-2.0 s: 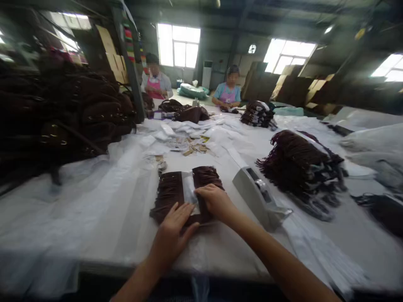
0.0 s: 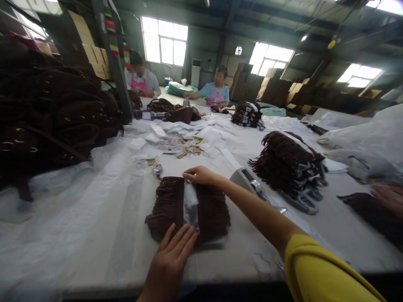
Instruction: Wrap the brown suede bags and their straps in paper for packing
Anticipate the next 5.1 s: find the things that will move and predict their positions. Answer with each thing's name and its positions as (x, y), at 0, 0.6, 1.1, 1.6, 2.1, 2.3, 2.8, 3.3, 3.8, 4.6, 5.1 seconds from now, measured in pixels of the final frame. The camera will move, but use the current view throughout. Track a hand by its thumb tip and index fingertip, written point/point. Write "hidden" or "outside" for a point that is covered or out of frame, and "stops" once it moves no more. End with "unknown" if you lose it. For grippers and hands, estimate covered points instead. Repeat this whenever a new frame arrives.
white paper strip: (191, 206) (191, 206) (191, 207) (190, 207) (192, 211) (191, 212) (192, 229) (194, 237) (188, 213) (190, 209) (192, 206)
left hand: (182, 247)/(199, 234) (180, 249)/(198, 237) (179, 251)/(197, 238) (182, 253)/(199, 239) (175, 253)/(196, 233) (176, 255)/(195, 234) (184, 254)/(197, 243) (181, 254)/(195, 241) (186, 253)/(178, 225) (184, 234)/(183, 213) (189, 224)/(196, 216)
right hand: (184, 176)/(183, 176) (196, 178)/(195, 179) (199, 186)/(193, 185) (198, 202)/(190, 203) (208, 298)/(194, 287) (196, 288)/(184, 277) outside outside (193, 206)/(193, 206) (192, 205)/(195, 206) (194, 200)/(196, 203)

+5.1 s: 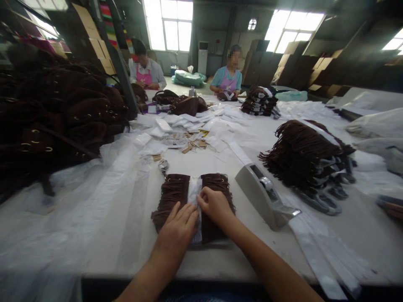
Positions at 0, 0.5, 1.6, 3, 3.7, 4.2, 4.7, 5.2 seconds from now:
left hand: (192, 223)/(200, 215) (189, 222)/(202, 207) (194, 222)/(201, 202) (191, 224)/(202, 204) (190, 227)/(204, 207) (190, 227)/(200, 214) (174, 268)/(188, 254) (179, 244)/(193, 233)
right hand: (198, 198)/(200, 201) (198, 196)/(196, 187) (293, 204)/(287, 205) (202, 193)/(202, 192) (194, 179)/(199, 175) (197, 177)/(190, 166) (216, 213)/(208, 200) (229, 259)/(224, 258)

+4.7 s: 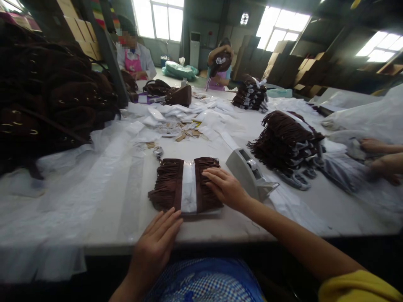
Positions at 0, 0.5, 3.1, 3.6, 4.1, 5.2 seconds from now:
brown suede bag with long straps: hidden hidden (70, 99) (20, 114) (6, 40) (182, 151)
left hand: (172, 232)/(184, 220) (176, 214)/(189, 204) (73, 124)/(71, 121) outside outside (162, 143)/(155, 135)
right hand: (208, 186)/(201, 176) (219, 220)/(215, 222) unknown

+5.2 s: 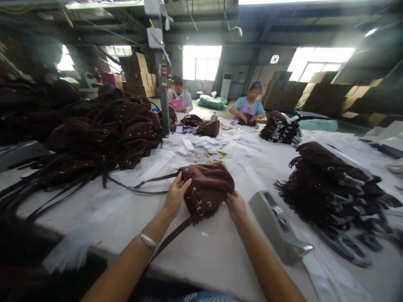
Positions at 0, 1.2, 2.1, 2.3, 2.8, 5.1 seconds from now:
brown suede bag with long straps: (207, 186) (219, 182) (217, 181) (217, 181) (211, 179) hidden
left hand: (192, 179)/(188, 170) (176, 264)/(177, 274) (141, 275)/(140, 281) (137, 269)/(137, 272) (118, 255)/(121, 255) (289, 199)/(300, 197)
right hand: (225, 190)/(227, 187) (202, 231)/(199, 226) (186, 240)/(187, 246) (178, 240)/(173, 225) (163, 247)/(162, 249) unknown

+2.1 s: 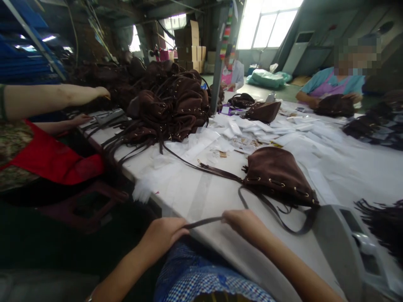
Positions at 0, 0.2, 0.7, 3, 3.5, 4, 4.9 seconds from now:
brown suede bag with long straps: (279, 176) (279, 176) (274, 173) hidden (286, 173) (280, 170) (285, 170)
long translucent paper sleeve: hidden hidden hidden hidden hidden (198, 146) (213, 158)
left hand: (188, 231)/(186, 234) (184, 225)/(183, 226) (173, 208)/(174, 209) outside (171, 153)/(168, 153) (192, 155)/(188, 154) (218, 155)/(216, 156)
right hand: (226, 221)/(225, 225) (219, 217)/(216, 203) (206, 218)/(204, 219) unknown

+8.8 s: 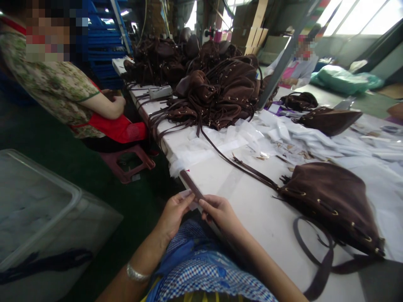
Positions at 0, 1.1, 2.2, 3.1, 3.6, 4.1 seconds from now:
brown suede bag with long straps: (332, 201) (337, 204) (337, 205) (316, 193) (306, 195) (297, 196)
long translucent paper sleeve: (186, 200) (193, 198) (188, 189) (171, 189) (155, 185) (188, 199)
left hand: (195, 195)/(197, 192) (197, 190)/(199, 187) (192, 188)/(191, 186) (186, 192)/(187, 192) (191, 203)/(193, 198) (220, 223)/(222, 225)
right hand: (199, 201)/(195, 202) (210, 209)/(204, 204) (217, 220)/(214, 229) (214, 219)/(208, 207) unknown

